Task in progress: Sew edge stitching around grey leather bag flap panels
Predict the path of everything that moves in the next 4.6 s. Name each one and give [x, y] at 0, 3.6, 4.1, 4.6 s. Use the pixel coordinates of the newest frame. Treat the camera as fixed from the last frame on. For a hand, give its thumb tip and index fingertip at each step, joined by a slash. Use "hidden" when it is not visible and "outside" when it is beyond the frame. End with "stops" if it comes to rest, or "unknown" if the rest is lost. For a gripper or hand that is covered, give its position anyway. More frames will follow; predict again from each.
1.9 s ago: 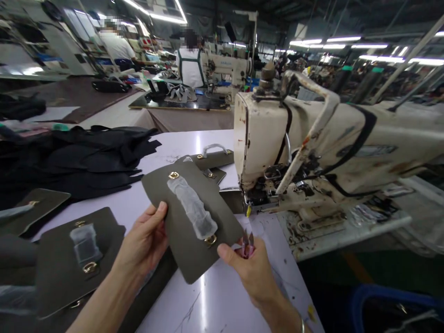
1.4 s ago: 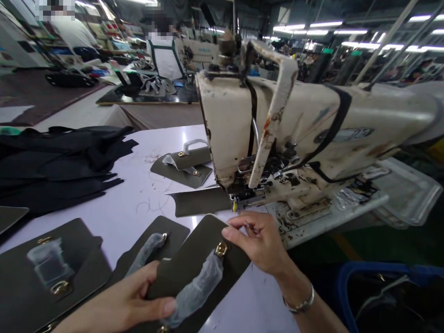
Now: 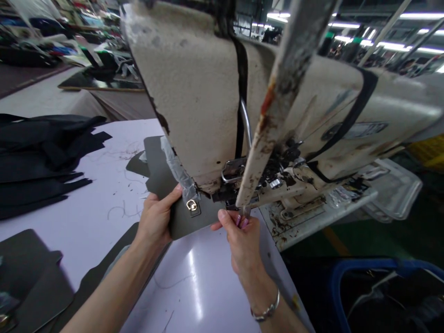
grey leather flap panel with wrapped handle: [178, 187] [140, 255] [172, 244] [166, 251]
grey leather flap panel with wrapped handle: [169, 210] [169, 210] [169, 210] [190, 191]
pink-handled thread snips: [243, 218] [241, 222] [241, 215] [201, 239]
right hand: [220, 208]/[213, 224] [224, 213]/[230, 235] [225, 207]/[227, 228] [203, 212]/[180, 235]

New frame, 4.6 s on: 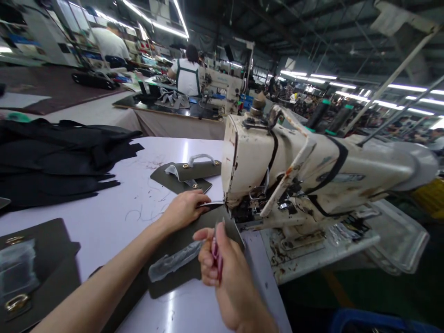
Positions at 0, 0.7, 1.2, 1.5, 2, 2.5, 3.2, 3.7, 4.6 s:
grey leather flap panel with wrapped handle: [185, 255] [185, 255] [196, 248] [188, 251] [184, 251] stops
grey leather flap panel with wrapped handle: [208, 204] [199, 188] [194, 159] stops
pink-handled thread snips: [216, 246] [212, 213] [250, 248] [245, 243] [255, 234] [261, 241] [255, 248] [258, 248] [253, 248]
left hand: [207, 204]/[211, 203] [186, 199]/[191, 192] [215, 215]/[214, 216] [241, 275]/[239, 289] [226, 257]/[224, 272] [225, 254]/[224, 269] [227, 254]/[225, 273] [229, 249]/[230, 265] [235, 257]/[234, 291]
right hand: [222, 223]/[199, 240] [214, 210]/[209, 208] [236, 238]/[231, 244] [234, 236]/[232, 239] [242, 232]/[240, 245] [245, 238]/[241, 255] [240, 243]/[236, 257] [248, 243]/[241, 262] [237, 245]/[237, 264]

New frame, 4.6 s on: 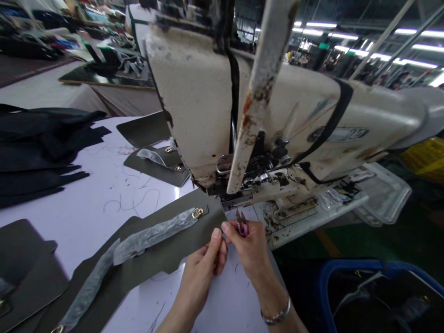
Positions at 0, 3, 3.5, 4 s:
grey leather flap panel with wrapped handle: [165, 239] [153, 210] [149, 233] [172, 258]
pink-handled thread snips: [241, 225] [219, 214] [220, 215] [226, 216]
right hand: [224, 224]/[226, 242] [209, 201]/[200, 218] [211, 201]/[201, 219] [213, 204]/[212, 223]

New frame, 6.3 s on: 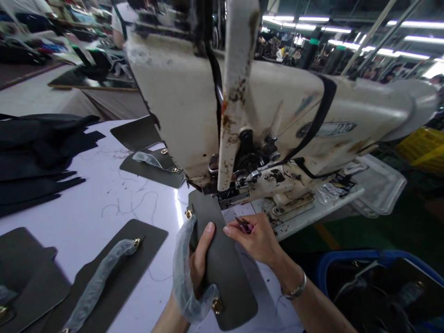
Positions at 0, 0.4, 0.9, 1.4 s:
grey leather flap panel with wrapped handle: [216, 261] [217, 252] [213, 238] [211, 232]
pink-handled thread snips: [244, 225] [245, 223] [240, 209] [235, 205]
left hand: [215, 220]/[212, 218] [213, 212]/[214, 210] [210, 200]/[214, 199] [208, 197]/[208, 195]
right hand: [226, 229]/[232, 244] [224, 227]/[224, 237] [218, 214]/[226, 225] [217, 203]/[230, 216]

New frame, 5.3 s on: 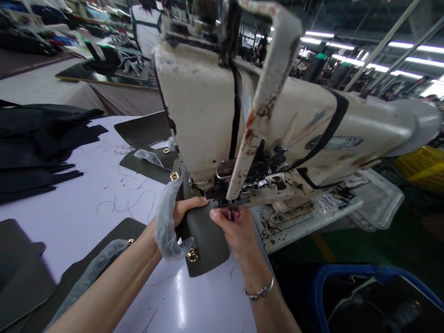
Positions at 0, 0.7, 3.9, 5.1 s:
grey leather flap panel with wrapped handle: [198, 220] [198, 218] [195, 202] [185, 186]
pink-handled thread snips: [232, 212] [233, 212] [237, 217] [218, 222]
left hand: [210, 198]/[210, 197] [208, 197]/[207, 198] [197, 187]/[192, 179] unknown
right hand: [212, 213]/[213, 219] [212, 209]/[216, 218] [216, 218]/[223, 231] [206, 208]/[199, 228]

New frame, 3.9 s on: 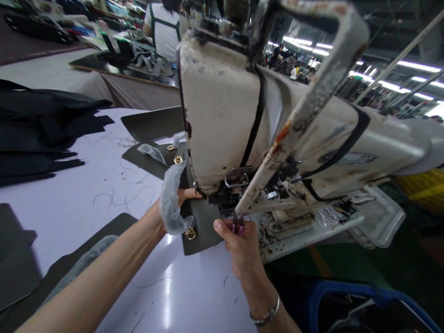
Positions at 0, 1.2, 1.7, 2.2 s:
grey leather flap panel with wrapped handle: [196, 203] [186, 186] [182, 182] [155, 183]
pink-handled thread snips: [237, 223] [217, 226] [219, 223] [222, 225]
right hand: [216, 222]/[222, 237] [206, 211]/[196, 230] [208, 209]/[200, 227] [211, 208]/[210, 232]

